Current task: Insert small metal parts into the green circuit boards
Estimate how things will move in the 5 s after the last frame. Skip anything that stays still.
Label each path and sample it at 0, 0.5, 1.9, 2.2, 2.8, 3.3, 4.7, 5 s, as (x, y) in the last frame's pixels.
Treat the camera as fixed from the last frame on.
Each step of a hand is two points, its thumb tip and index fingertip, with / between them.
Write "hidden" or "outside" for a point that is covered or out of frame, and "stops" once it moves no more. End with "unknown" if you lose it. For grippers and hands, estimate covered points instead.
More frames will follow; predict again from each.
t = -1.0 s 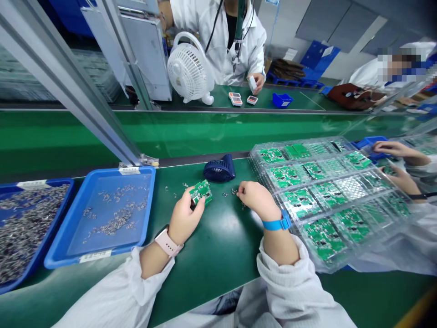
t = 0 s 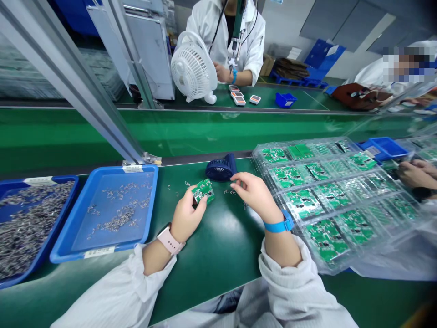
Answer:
green circuit board: (202, 190) (203, 190) (203, 191) (203, 191) (203, 191) (203, 191) (209, 198) (209, 199)
small metal part: hidden hidden hidden hidden hidden (240, 204) (216, 191) (216, 190)
left hand: (206, 196)/(203, 186) (206, 196)/(204, 187) (206, 196)/(204, 187) (206, 196)/(204, 187) (206, 196)/(204, 187) (206, 196)/(204, 187) (208, 203)/(211, 194) (208, 204)/(212, 197)
right hand: (232, 185)/(230, 182) (228, 190)/(227, 192) (257, 202)/(253, 196) (247, 210)/(245, 204) (259, 200)/(256, 196) (243, 208)/(240, 209) (223, 191)/(219, 192) (222, 190)/(216, 192)

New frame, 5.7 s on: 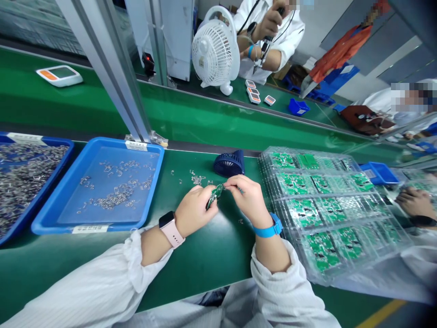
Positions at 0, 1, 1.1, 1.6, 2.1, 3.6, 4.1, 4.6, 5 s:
green circuit board: (215, 193) (215, 192) (215, 190) (218, 191) (213, 193) (305, 161) stops
green circuit board: hidden hidden hidden hidden hidden hidden hidden (325, 158) (290, 222)
left hand: (213, 199)/(218, 194) (213, 198)/(218, 191) (212, 197)/(217, 188) (213, 199)/(220, 193) (216, 199)/(222, 191) (222, 209)/(229, 198) (222, 208)/(229, 198) (222, 206)/(230, 197) (211, 194)/(221, 190)
right hand: (229, 184)/(224, 188) (228, 185)/(225, 183) (228, 186)/(226, 180) (227, 185)/(228, 189) (226, 188)/(226, 184) (322, 167)/(321, 167) (311, 164)/(316, 163) (326, 157)/(324, 160) (308, 222)/(293, 209)

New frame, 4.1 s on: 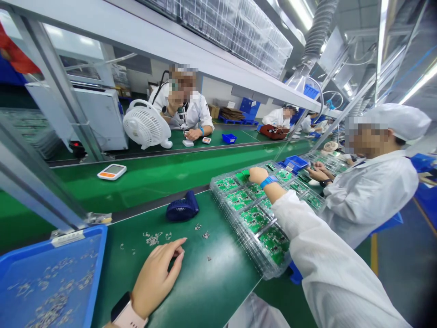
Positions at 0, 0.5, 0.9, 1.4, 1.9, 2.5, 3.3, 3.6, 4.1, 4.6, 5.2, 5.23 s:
green circuit board: hidden (253, 170) (226, 237) (140, 234) (139, 234) (139, 235) (154, 236) (155, 235) (166, 245) (165, 238) (157, 236) (156, 237)
small metal part: hidden hidden hidden hidden hidden (160, 238) (169, 231) (168, 230) (171, 231) stops
left hand: (181, 256)/(186, 241) (181, 254)/(186, 241) (163, 248)/(174, 239) (143, 237)/(146, 234) (140, 236)/(143, 233) (138, 237)/(141, 238) (155, 239)/(158, 238) (157, 238)/(160, 236) (163, 242)/(167, 252) (169, 246)/(172, 237) (157, 238)/(158, 249) (157, 238)/(157, 249)
right hand: (248, 178)/(251, 175) (250, 171)/(251, 172) (231, 230)/(221, 226) (174, 228)/(168, 225) (159, 243)/(160, 240) (164, 237)/(163, 241) (173, 229)/(170, 229) (170, 231)/(169, 231) (174, 229)/(172, 230) (176, 230)/(174, 231) stops

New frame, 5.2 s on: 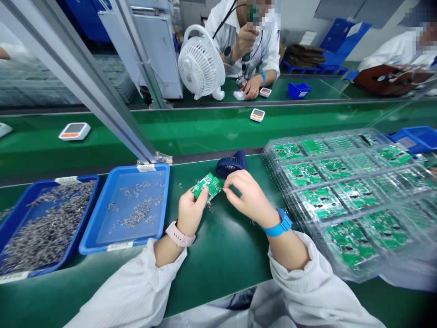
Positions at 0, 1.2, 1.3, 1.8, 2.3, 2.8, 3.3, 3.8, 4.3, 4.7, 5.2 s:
green circuit board: (207, 188) (206, 195) (206, 194) (206, 191) (205, 189) (194, 178) (194, 174) (202, 182) (210, 189) (211, 190) (213, 191)
left hand: (207, 188)/(207, 197) (209, 190)/(201, 203) (208, 190)/(202, 203) (207, 188)/(207, 200) (209, 188)/(206, 202) (194, 181)/(197, 193) (195, 178)/(198, 189) (200, 185)/(203, 193) (210, 194)/(212, 202) (211, 194)/(212, 202) (214, 196)/(215, 201)
right hand: (227, 188)/(226, 191) (220, 201)/(218, 206) (220, 200)/(217, 206) (221, 197)/(218, 201) (202, 219)/(197, 218) (197, 210)/(205, 211) (205, 205)/(210, 212) (220, 191)/(221, 197) (224, 191)/(226, 195) stops

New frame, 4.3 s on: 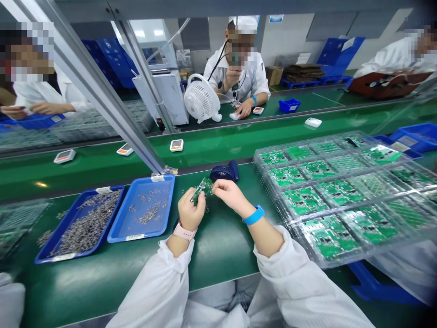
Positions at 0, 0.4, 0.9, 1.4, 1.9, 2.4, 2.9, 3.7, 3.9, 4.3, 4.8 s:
green circuit board: (202, 190) (203, 190) (205, 192) (208, 193) (192, 184) (192, 183) (192, 184) (192, 184) (194, 185) (195, 185) (199, 186)
left hand: (202, 193)/(203, 200) (202, 193)/(203, 200) (205, 195)/(207, 199) (208, 196)/(209, 199) (192, 185)/(195, 192) (192, 184)/(195, 191) (192, 184)/(195, 191) (192, 184)/(195, 192) (194, 184)/(197, 190) (196, 184)/(198, 192) (201, 186)/(203, 193)
right hand: (213, 191)/(215, 195) (215, 191)/(216, 195) (215, 191)/(216, 195) (215, 191)/(217, 194) (245, 185)/(242, 184) (239, 187)/(238, 189) (239, 192)/(238, 193) (237, 202)/(233, 200) (237, 199)/(232, 200) (232, 204)/(226, 202) (229, 197)/(225, 197)

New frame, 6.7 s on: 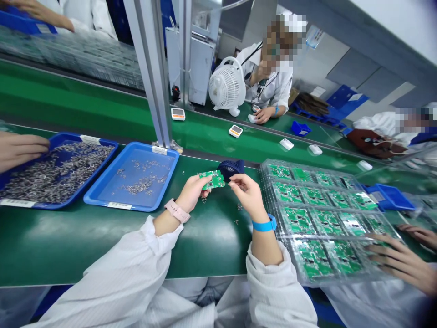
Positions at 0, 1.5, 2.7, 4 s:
green circuit board: (212, 179) (323, 179) hidden (305, 173)
green circuit board: hidden hidden (317, 164) (192, 161)
left hand: (214, 176)/(211, 182) (216, 177)/(220, 183) (217, 177)/(221, 185) (191, 159)/(189, 163)
right hand: (230, 183)/(229, 180) (316, 178)/(315, 178) (324, 171)/(324, 173) (192, 209)/(193, 204)

